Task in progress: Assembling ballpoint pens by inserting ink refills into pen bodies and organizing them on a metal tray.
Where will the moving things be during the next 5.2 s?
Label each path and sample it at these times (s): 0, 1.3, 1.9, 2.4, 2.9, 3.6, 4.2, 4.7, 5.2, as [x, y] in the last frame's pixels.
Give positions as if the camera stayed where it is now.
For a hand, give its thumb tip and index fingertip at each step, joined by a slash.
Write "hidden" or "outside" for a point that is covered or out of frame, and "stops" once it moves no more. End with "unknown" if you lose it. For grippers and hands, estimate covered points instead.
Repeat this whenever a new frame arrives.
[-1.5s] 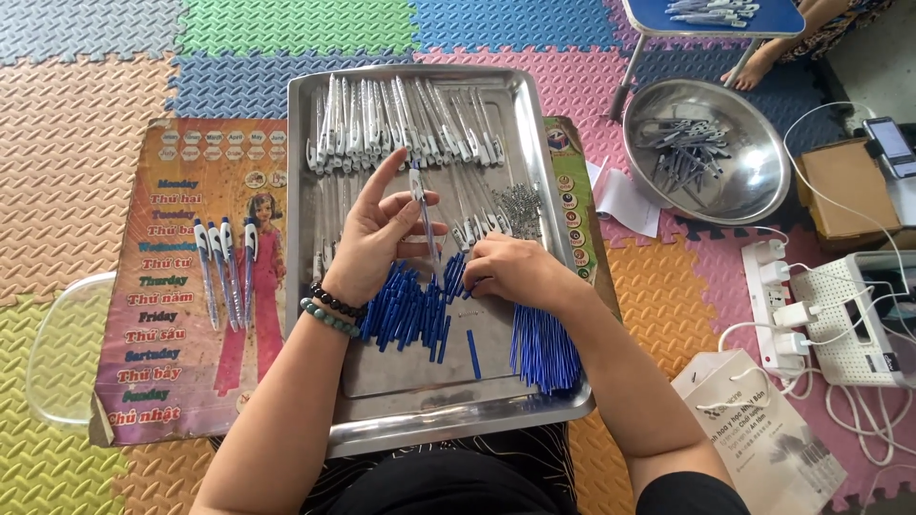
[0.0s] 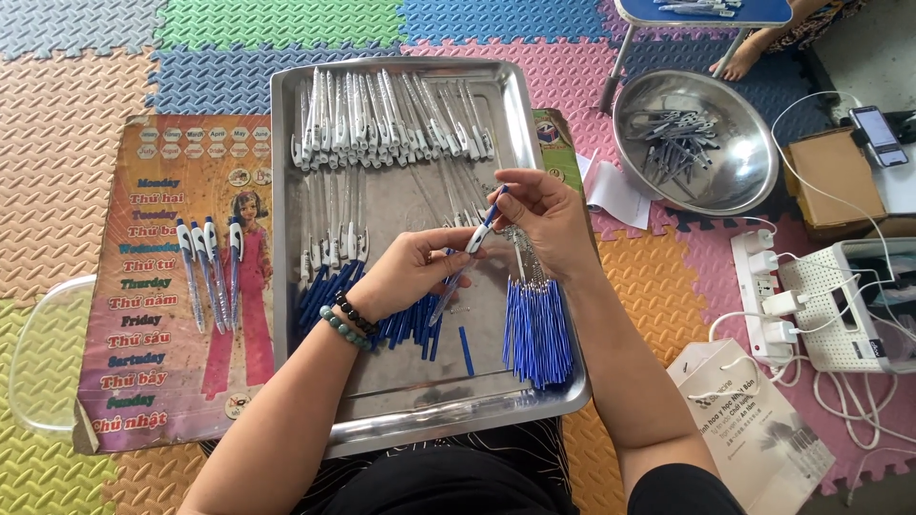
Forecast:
clear pen with white clip: [462, 265] [450, 264] [451, 270] [449, 270] [449, 233] [448, 234] [449, 236] [447, 237] [220, 233]
blue pen plunger tube: [495, 206] [481, 219] [485, 222] hidden hidden hidden hidden hidden hidden
left hand: [463, 257]/[476, 231] [455, 246]/[467, 224] [456, 250]/[471, 230] [455, 251]/[467, 229] [438, 249]/[451, 220] [434, 249]/[449, 224] [433, 253]/[450, 226] [439, 255]/[450, 233] [219, 247]/[212, 213]
right hand: [499, 198]/[504, 177] [486, 215]/[487, 213] [486, 219]/[486, 216] [486, 218]/[478, 217] [500, 199]/[497, 197] [495, 204]/[499, 220] [491, 207]/[492, 222] [493, 208]/[493, 224] [512, 260]/[508, 252]

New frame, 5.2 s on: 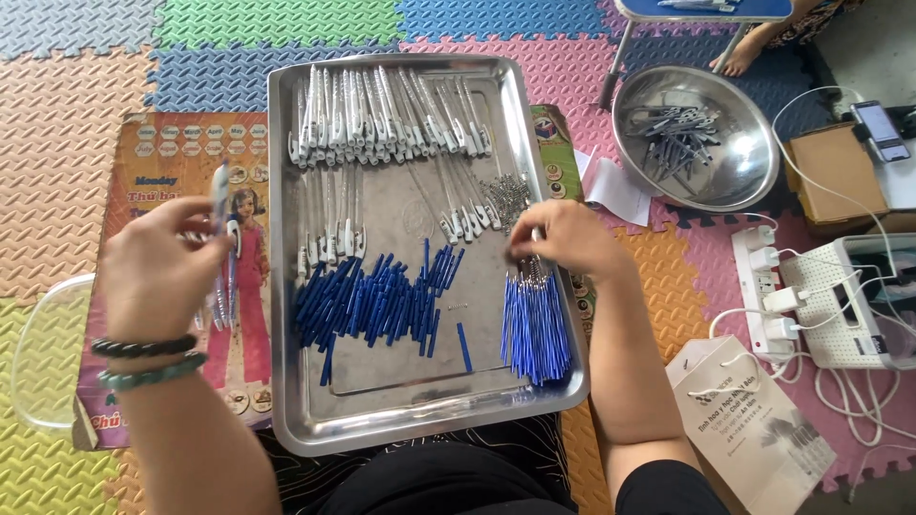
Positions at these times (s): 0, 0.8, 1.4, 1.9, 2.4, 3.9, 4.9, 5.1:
clear pen with white clip: [220, 229] [241, 271] stops
clear pen with white clip: hidden hidden hidden [422, 204] [427, 233] [415, 227] [424, 244] [431, 242]
thin blue ink refill: hidden hidden [495, 329] [472, 302] [484, 297] stops
left hand: [220, 243]/[213, 209] [255, 249]/[236, 222] [429, 218]/[440, 219] [431, 214]/[429, 181] [435, 232]/[428, 206] [423, 225]/[423, 204] [432, 234]/[432, 208] [437, 242]/[441, 213]
right hand: [514, 257]/[510, 249] [507, 318]/[505, 304] [508, 321]/[503, 306] [490, 305]/[484, 292] [507, 221]/[506, 202] [510, 228]/[510, 220] [590, 123]/[601, 120] [531, 151]/[533, 149]

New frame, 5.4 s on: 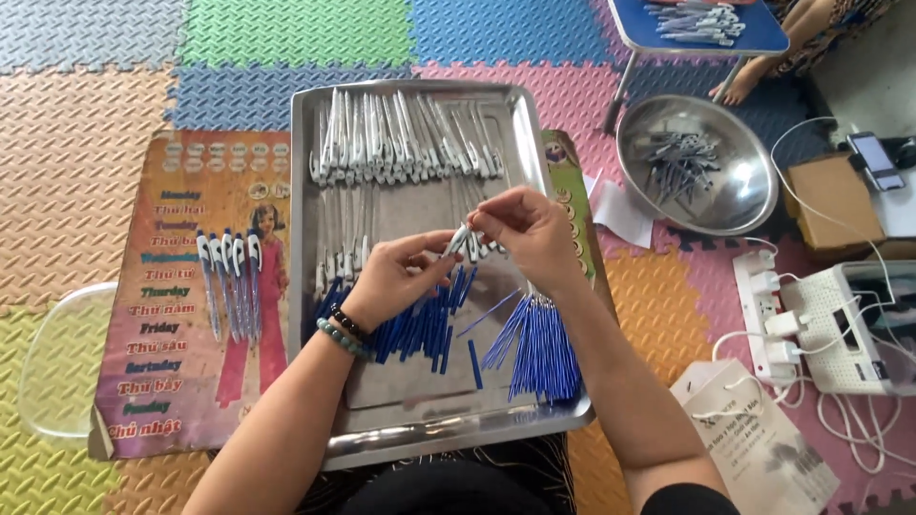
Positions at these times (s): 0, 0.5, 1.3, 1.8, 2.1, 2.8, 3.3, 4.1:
clear pen with white clip: [442, 262] [441, 264] [432, 252] [424, 252] [432, 257] [433, 264] [429, 251] [421, 261]
thin blue ink refill: [490, 312] [490, 312] [465, 329] [477, 330] [504, 161] [470, 194] hidden hidden
left hand: [450, 263]/[455, 233] [448, 263]/[453, 233] [434, 253]/[437, 223] [428, 243]/[427, 216] [437, 251]/[438, 224] [441, 255]/[445, 227] [432, 241]/[430, 191] [425, 244]/[425, 203]
right hand: [471, 220]/[480, 210] [469, 230]/[474, 221] [473, 328]/[477, 318] [480, 335]/[484, 323] [501, 159]/[526, 103] [471, 179]/[482, 159] [542, 179]/[535, 169] [508, 226]/[504, 220]

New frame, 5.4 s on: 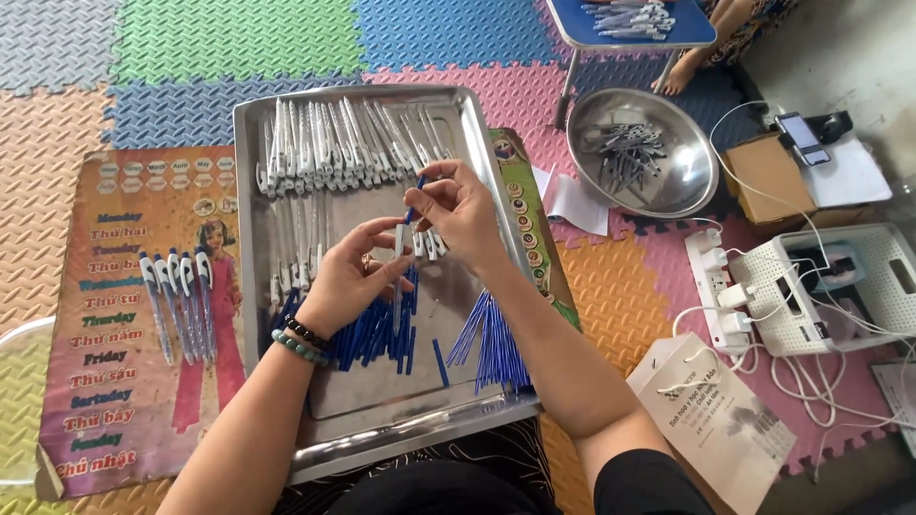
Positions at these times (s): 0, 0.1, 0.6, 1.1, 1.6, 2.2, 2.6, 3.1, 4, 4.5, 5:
clear pen with white clip: [398, 275] [399, 274] [394, 281] [392, 274] [373, 256] [375, 254] [375, 254] [375, 254] [371, 251] [376, 247] [381, 242]
left hand: [401, 260]/[396, 219] [401, 261]/[396, 220] [403, 268]/[399, 226] [400, 261]/[401, 229] [387, 248]/[395, 225] [388, 251]/[394, 219] stops
right hand: [410, 191]/[424, 176] [409, 191]/[425, 176] [411, 192]/[430, 174] [416, 191]/[423, 181] [423, 194]/[426, 190] [428, 187]/[436, 189] [427, 187]/[435, 191] [424, 192]/[430, 192] [407, 215]/[413, 224] stops

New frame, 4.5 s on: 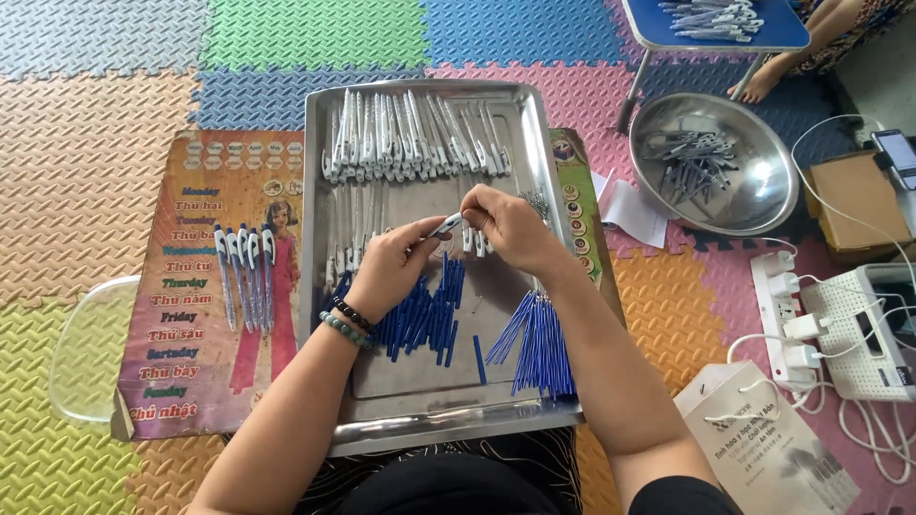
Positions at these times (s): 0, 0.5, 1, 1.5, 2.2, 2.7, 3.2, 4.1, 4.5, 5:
clear pen with white clip: [269, 276] [269, 276] [269, 276] [269, 276] [279, 254] [279, 269] stops
clear pen with white clip: [431, 236] [435, 232] [436, 234] [430, 232] [281, 239] [267, 273] stops
clear pen with white clip: hidden hidden hidden hidden hidden hidden [460, 234] [441, 251] stops
left hand: [433, 242]/[445, 220] [433, 246]/[447, 215] [434, 247]/[449, 217] [438, 241]/[445, 218] [295, 240]/[270, 209] [405, 209]/[412, 205] [456, 245]/[458, 238] [448, 241]/[449, 203] stops
right hand: [464, 212]/[469, 220] [464, 208]/[471, 217] [469, 203]/[480, 224] [466, 201]/[472, 218] [484, 308]/[476, 299] [484, 286]/[488, 270] [490, 199]/[489, 186] [475, 185]/[483, 180] [466, 197]/[472, 195] [483, 228]/[480, 224]

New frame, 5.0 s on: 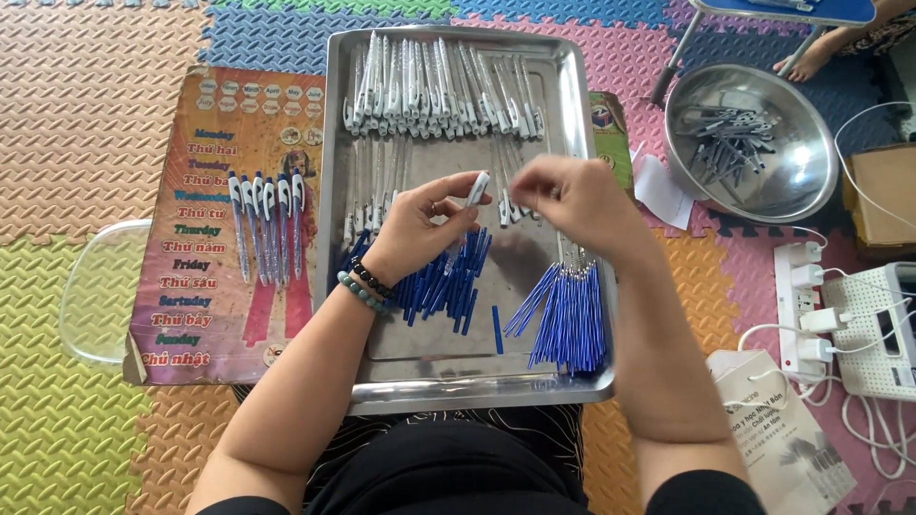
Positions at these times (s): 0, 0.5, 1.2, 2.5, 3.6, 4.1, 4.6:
thin blue ink refill: [528, 303] [524, 319] [538, 123] hidden hidden hidden hidden
left hand: [471, 213]/[477, 172] [467, 208]/[473, 171] [471, 221]/[484, 175] [459, 200]/[460, 150] [481, 227]/[487, 172] stops
right hand: [513, 198]/[511, 193] [533, 327]/[530, 315] [537, 124]/[582, 67] [526, 167]/[522, 158] [507, 126]/[521, 104] [501, 134]/[525, 115] [500, 140]/[519, 121]

